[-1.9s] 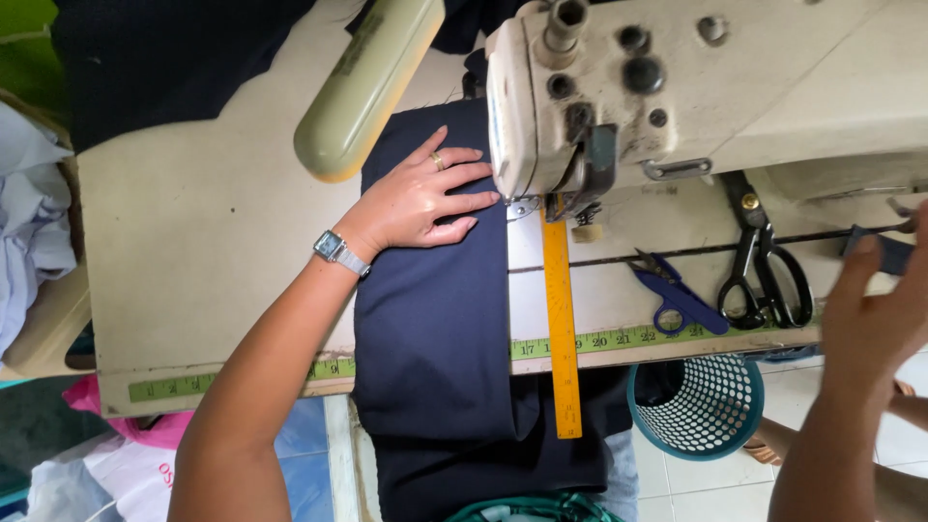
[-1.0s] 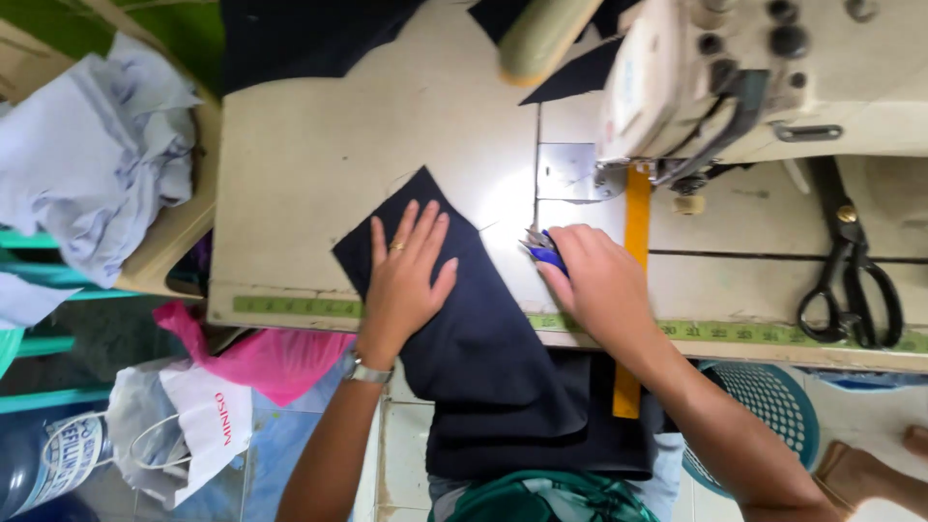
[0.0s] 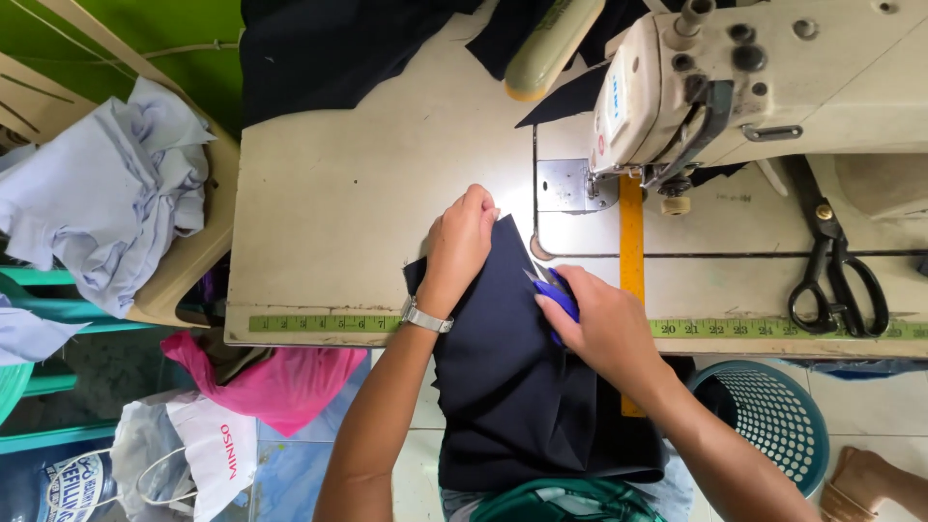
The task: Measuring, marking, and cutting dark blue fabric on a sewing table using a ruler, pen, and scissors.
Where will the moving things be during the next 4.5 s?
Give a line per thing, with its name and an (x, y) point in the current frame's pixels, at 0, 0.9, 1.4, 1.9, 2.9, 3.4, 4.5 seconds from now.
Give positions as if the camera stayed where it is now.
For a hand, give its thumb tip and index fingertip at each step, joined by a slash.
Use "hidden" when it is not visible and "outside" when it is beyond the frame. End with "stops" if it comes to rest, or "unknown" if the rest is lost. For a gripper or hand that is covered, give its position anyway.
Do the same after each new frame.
folded dark blue fabric piece: (508, 370) (508, 367) (522, 360) (550, 366) (529, 363) (529, 363) (554, 377)
blue thread snips: (555, 296) (510, 234) (780, 240) stops
yellow ruler: (632, 276) (632, 276) (632, 276) (632, 276) (694, 259) (709, 201) (705, 234)
left hand: (495, 210)/(485, 216) (490, 204)/(481, 210) (533, 222)/(532, 230) (589, 290)/(602, 290) (565, 154)/(560, 157) (476, 214)/(478, 194) (544, 303)/(514, 307)
right hand: (538, 302)/(552, 274) (509, 241)/(526, 228) (685, 282)/(689, 250) (796, 420)/(782, 419) (680, 293)/(697, 265) (712, 241)/(720, 216) (668, 282)/(658, 267)

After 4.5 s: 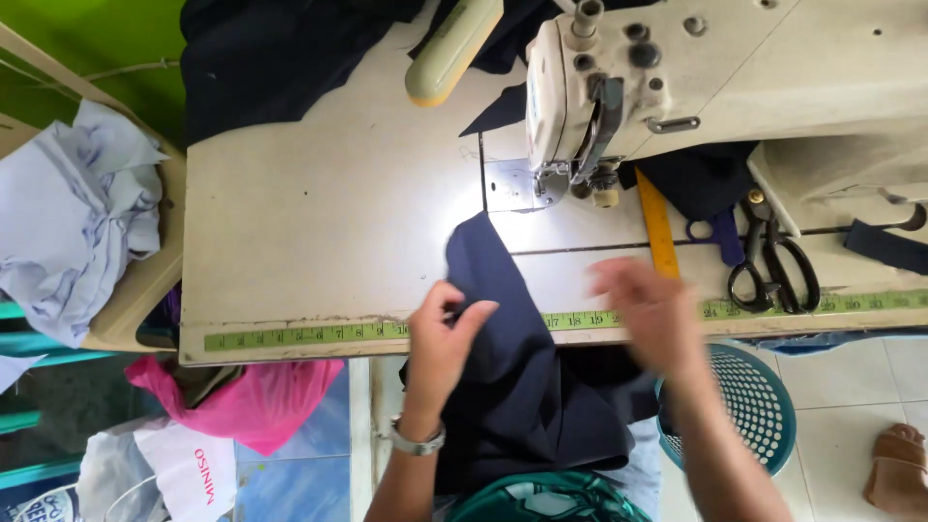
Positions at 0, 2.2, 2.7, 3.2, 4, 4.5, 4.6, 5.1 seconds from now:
folded dark blue fabric piece: (515, 377) (517, 401) stops
large dark blue fabric panel: (276, 65) (301, 116) (282, 148) (248, 204) (329, 239) (342, 240) (343, 242) (347, 220)
yellow ruler: (655, 220) (655, 220) (655, 220) (655, 220) (655, 220) (654, 298) (635, 338) (439, 284)
right hand: (610, 276)/(599, 262) outside unknown

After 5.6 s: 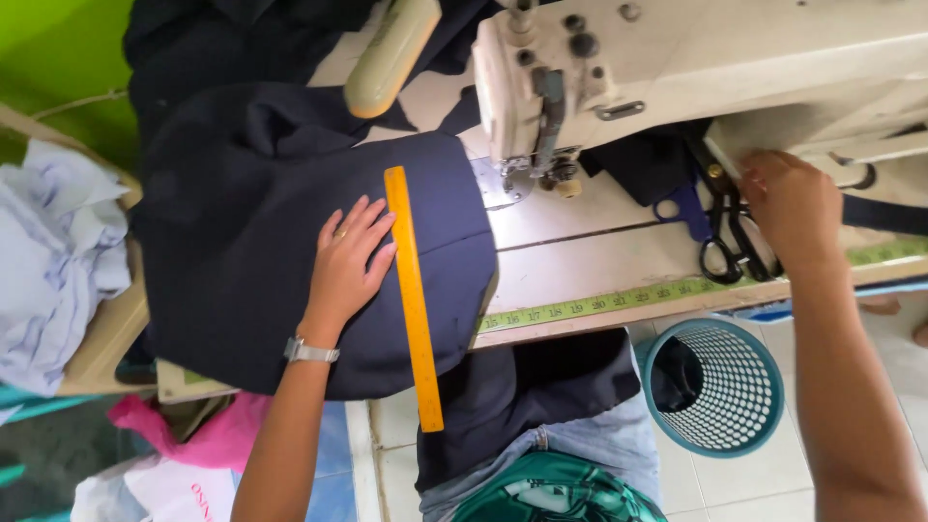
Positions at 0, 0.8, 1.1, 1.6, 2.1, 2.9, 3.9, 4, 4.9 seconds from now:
yellow ruler: (413, 299) (377, 308) (366, 310) (406, 318) (378, 349) (373, 356) (370, 354) stops
white marking pen: (724, 160) (441, 369) (447, 382) (489, 385) (464, 415) (456, 428) (452, 426) (451, 426) (445, 425)
left hand: (392, 245)/(395, 218) (387, 252)/(393, 227) (378, 252)/(384, 229) (413, 300)/(369, 224) (368, 261)/(383, 227) (367, 264)/(379, 234) (373, 264)/(381, 237) (372, 263)/(381, 236) (374, 267)/(379, 247)
right hand: (751, 184)/(746, 166) (441, 365)/(428, 358) (427, 385)/(441, 395) (463, 391)/(467, 397) (441, 417)/(446, 421) (436, 430)/(443, 436) (431, 428)/(441, 435) stops

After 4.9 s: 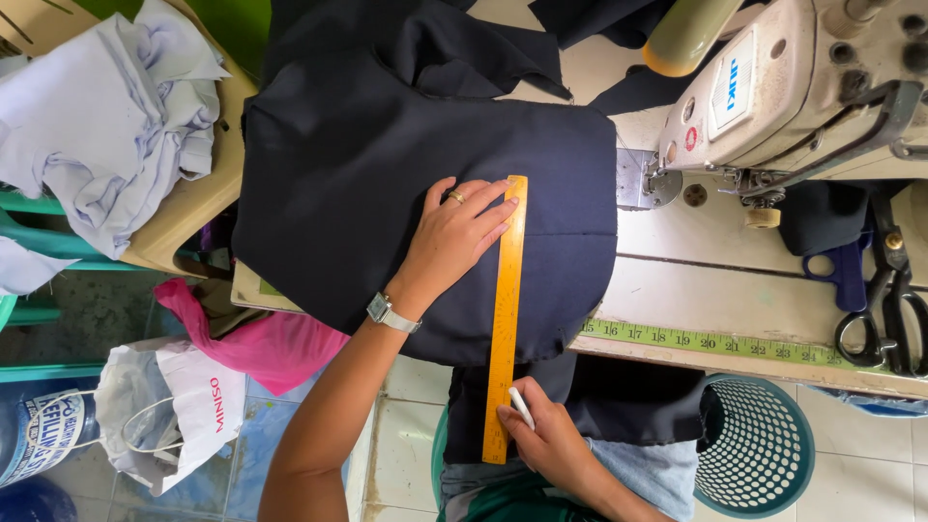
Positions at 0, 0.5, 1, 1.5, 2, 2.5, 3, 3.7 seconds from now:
white marking pen: (522, 409) (545, 400) (570, 204) (564, 197) (565, 202) (563, 198) (556, 190) (574, 171)
left hand: (497, 227)/(513, 207) (513, 253)/(515, 203) (518, 256)/(516, 195) (517, 257)/(514, 196) (523, 253)/(518, 197) (522, 251)/(518, 196) (522, 252)/(517, 196) (511, 258)/(507, 191)
right hand: (501, 406)/(508, 416) (531, 396)/(525, 392) (549, 206)/(550, 196) (544, 199)/(545, 207) (544, 203)/(544, 209) (539, 199)/(540, 208) (534, 191)/(538, 201) (554, 169)/(550, 171)

